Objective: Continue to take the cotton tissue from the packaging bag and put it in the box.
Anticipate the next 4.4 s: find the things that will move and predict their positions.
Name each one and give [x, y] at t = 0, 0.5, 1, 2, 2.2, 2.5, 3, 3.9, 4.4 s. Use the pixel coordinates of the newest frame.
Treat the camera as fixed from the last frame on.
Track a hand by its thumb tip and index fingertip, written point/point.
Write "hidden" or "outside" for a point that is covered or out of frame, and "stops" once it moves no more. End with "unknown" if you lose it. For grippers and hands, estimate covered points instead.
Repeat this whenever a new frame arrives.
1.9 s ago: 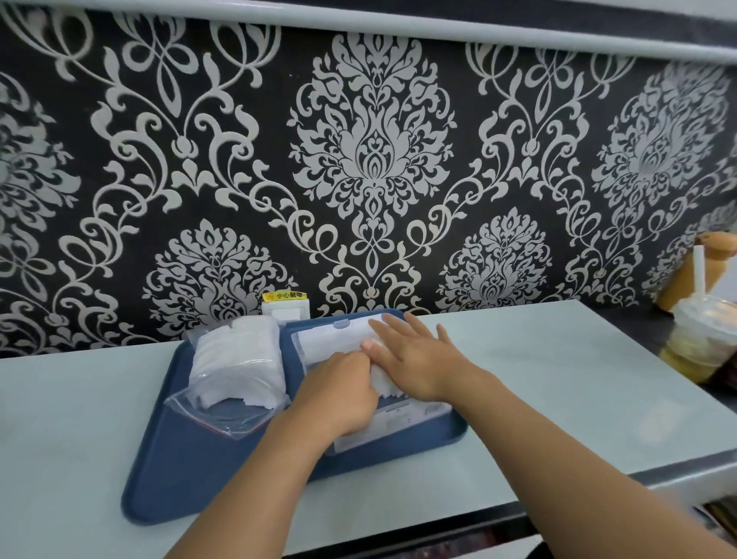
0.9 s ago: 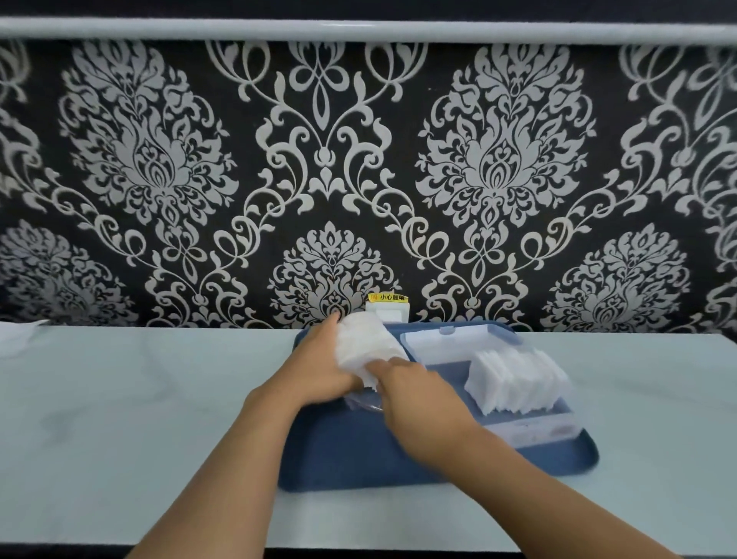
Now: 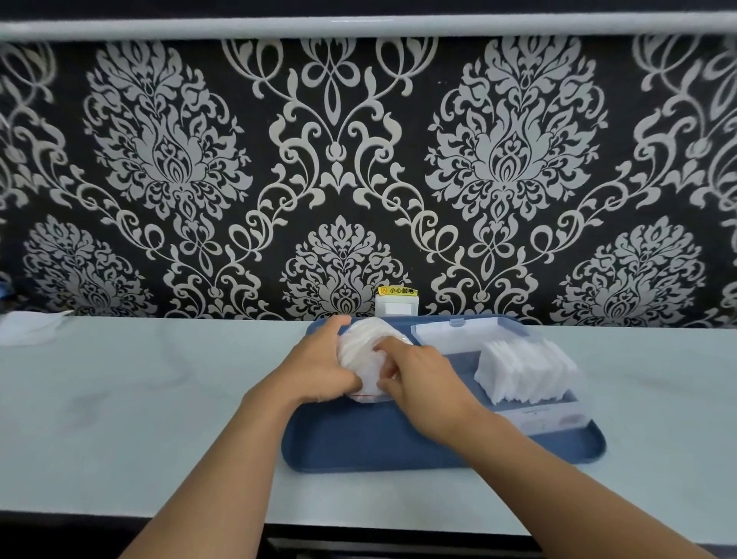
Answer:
clear plastic bag of cotton tissues: [370, 357] [368, 359] [368, 356] [357, 355] [355, 359] [377, 358] stops
stack of white cotton tissues: hidden [371, 378] [368, 380] [373, 388] [388, 362] [457, 322] [484, 330] [523, 338] [510, 341]
left hand: [357, 388]/[357, 320] [353, 394]/[360, 322] [359, 403]/[367, 320] [348, 403]/[347, 327] [351, 361]/[353, 338] [385, 316]/[364, 262] [471, 312]/[497, 314] [553, 319]/[558, 329] [547, 342]/[524, 310]
right hand: [386, 375]/[370, 349] [373, 388]/[365, 365] [354, 405]/[359, 373] [379, 408]/[376, 384] [401, 372]/[384, 353] [473, 343]/[440, 310] [501, 348]/[480, 284] [502, 381]/[505, 288] [548, 366]/[518, 288]

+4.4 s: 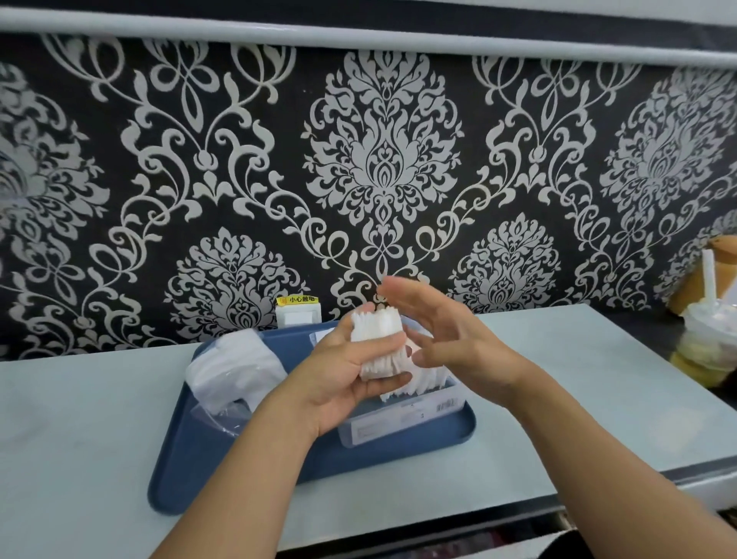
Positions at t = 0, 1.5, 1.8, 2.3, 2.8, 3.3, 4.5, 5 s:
stack of white cotton tissues: [379, 342] [391, 330] [357, 331] [355, 377] [369, 372] [378, 370] [372, 363] hidden
left hand: [404, 340]/[395, 310] [370, 301]/[395, 329] [342, 286]/[365, 299] [323, 327]/[341, 320] [355, 366]/[354, 361] [356, 377]/[359, 373] [251, 389]/[224, 324] [235, 385]/[229, 347]
right hand: [409, 362]/[384, 291] [391, 332]/[383, 291] [356, 323]/[347, 286] [347, 366]/[362, 337] [363, 346]/[376, 330] [398, 352]/[387, 353] [292, 372]/[266, 350] [285, 396]/[256, 372]

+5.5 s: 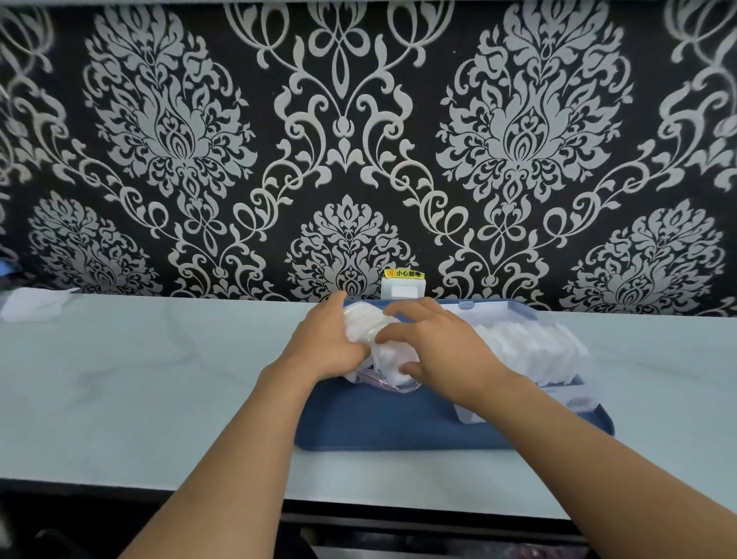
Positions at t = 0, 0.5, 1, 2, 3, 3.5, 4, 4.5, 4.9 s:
clear plastic bag of cotton tissues: [371, 342] [375, 336] [378, 336] [381, 334] [388, 334] [376, 326] stops
stack of white cotton tissues: [394, 358] [396, 351] [398, 349] [404, 353] [445, 317] [474, 330] [505, 316] [493, 323] [495, 324]
left hand: [364, 345]/[349, 300] [371, 342]/[355, 306] [368, 338]/[353, 301] [400, 346]/[366, 312] [389, 289]/[370, 251] [475, 293]/[501, 317] [501, 269]/[535, 299] [495, 280]/[516, 301] [511, 287]/[523, 306]
right hand: [402, 363]/[371, 332] [404, 358]/[385, 321] [425, 352]/[400, 329] [419, 345]/[394, 332] [452, 320]/[439, 307] [484, 329]/[480, 280] [493, 359]/[499, 273] [507, 315]/[494, 285] [513, 312]/[511, 299]

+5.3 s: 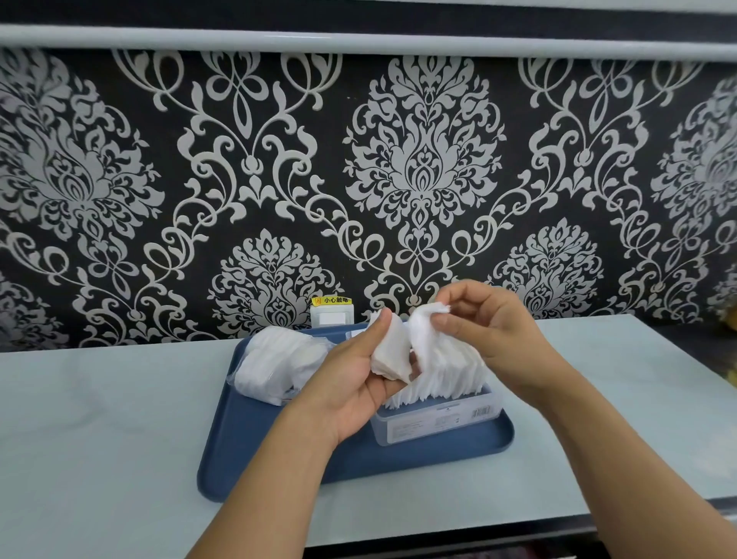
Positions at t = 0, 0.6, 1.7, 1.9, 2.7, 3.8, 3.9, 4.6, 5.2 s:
stack of white cotton tissues: [405, 342] [397, 354] [400, 365] [399, 362] [399, 359] [412, 349] [411, 348] [425, 329] [412, 351]
left hand: [391, 310]/[416, 328] [429, 377]/[431, 336] [401, 337]/[410, 333] [383, 321]/[419, 334] [394, 334]/[421, 328] [393, 367]/[420, 341] [391, 368]/[417, 339] [385, 359]/[409, 340] [396, 372]/[426, 346]
right hand: [433, 321]/[432, 312] [408, 352]/[405, 323] [408, 366]/[403, 343] [401, 367]/[399, 324] [403, 368]/[404, 344] [420, 343]/[410, 328] [421, 342]/[413, 329] [449, 318]/[432, 309] [420, 343]/[413, 333]

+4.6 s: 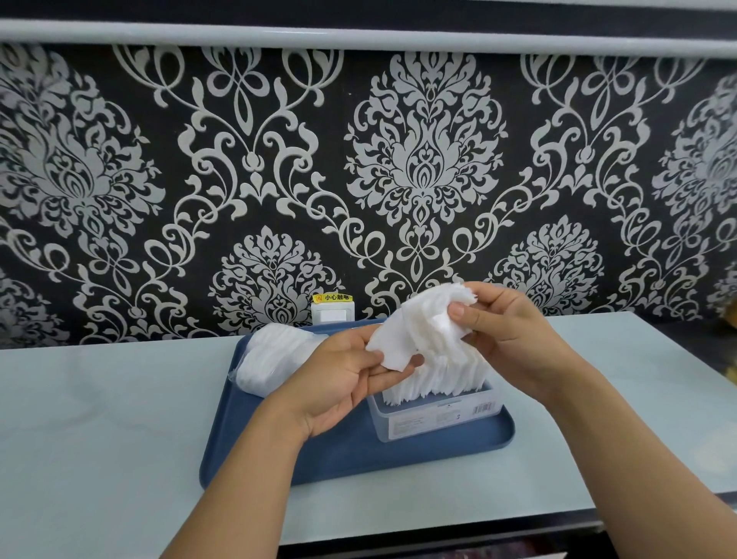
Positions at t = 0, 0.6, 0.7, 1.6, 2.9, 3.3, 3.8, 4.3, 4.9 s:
stack of white cotton tissues: [426, 326] [414, 348] [413, 346] [413, 339] [408, 336] [399, 336] [402, 302] [391, 363] [398, 371]
left hand: [387, 355]/[410, 337] [398, 369]/[427, 343] [402, 368]/[428, 342] [400, 356]/[420, 333] [399, 346]/[421, 331] [397, 344]/[408, 327] [356, 317]/[350, 312] [382, 378]/[379, 356] [385, 389]/[391, 344]
right hand: [451, 315]/[433, 306] [421, 340]/[415, 330] [421, 338]/[412, 327] [426, 330]/[423, 320] [418, 326]/[413, 323] [399, 310]/[405, 286] [399, 292]/[393, 305] [384, 358]/[403, 351] [414, 352]/[410, 363]

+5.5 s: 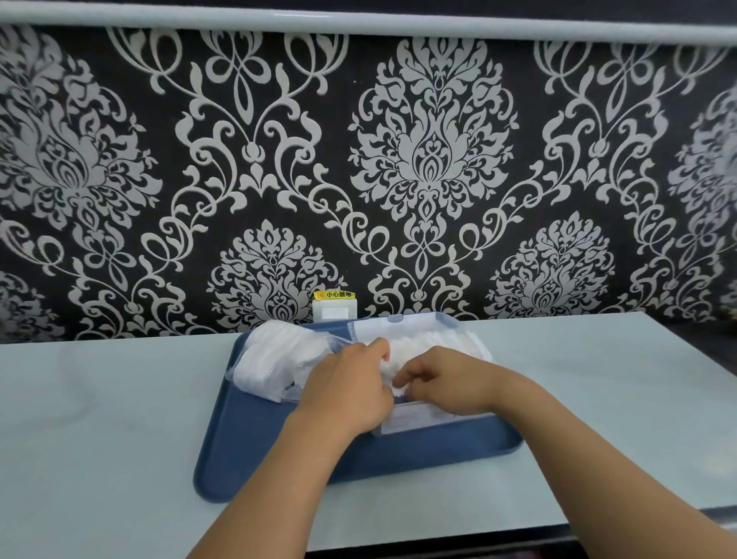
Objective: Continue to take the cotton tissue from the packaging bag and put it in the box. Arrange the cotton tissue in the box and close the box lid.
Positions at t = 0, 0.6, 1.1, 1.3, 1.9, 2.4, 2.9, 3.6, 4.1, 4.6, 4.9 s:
clear plastic bag of cotton tissues: [282, 361] [282, 361] [282, 361] [282, 361] [282, 361] [282, 361] [321, 362] [282, 352] [285, 366] [285, 363] [285, 370]
stack of white cotton tissues: [398, 362] [378, 353] [388, 357] [383, 358] [389, 361] [401, 352] [376, 362] stops
left hand: [384, 378]/[391, 351] [383, 364]/[380, 366] [377, 374]/[377, 326] [385, 366]/[369, 336] [367, 345]/[358, 331] [392, 364]/[392, 368] [320, 310]/[327, 301] [241, 347]/[234, 379] [246, 350]/[255, 368] [247, 345]/[248, 362] [240, 348]/[243, 362]
right hand: [408, 387]/[393, 387] [399, 386]/[386, 402] [399, 388]/[380, 406] [398, 388]/[379, 405] [397, 388]/[380, 411] [404, 387]/[394, 400] [381, 349]/[360, 352] [312, 374]/[291, 371] [315, 371]/[292, 355] [321, 355]/[288, 343] [299, 383]/[257, 352]

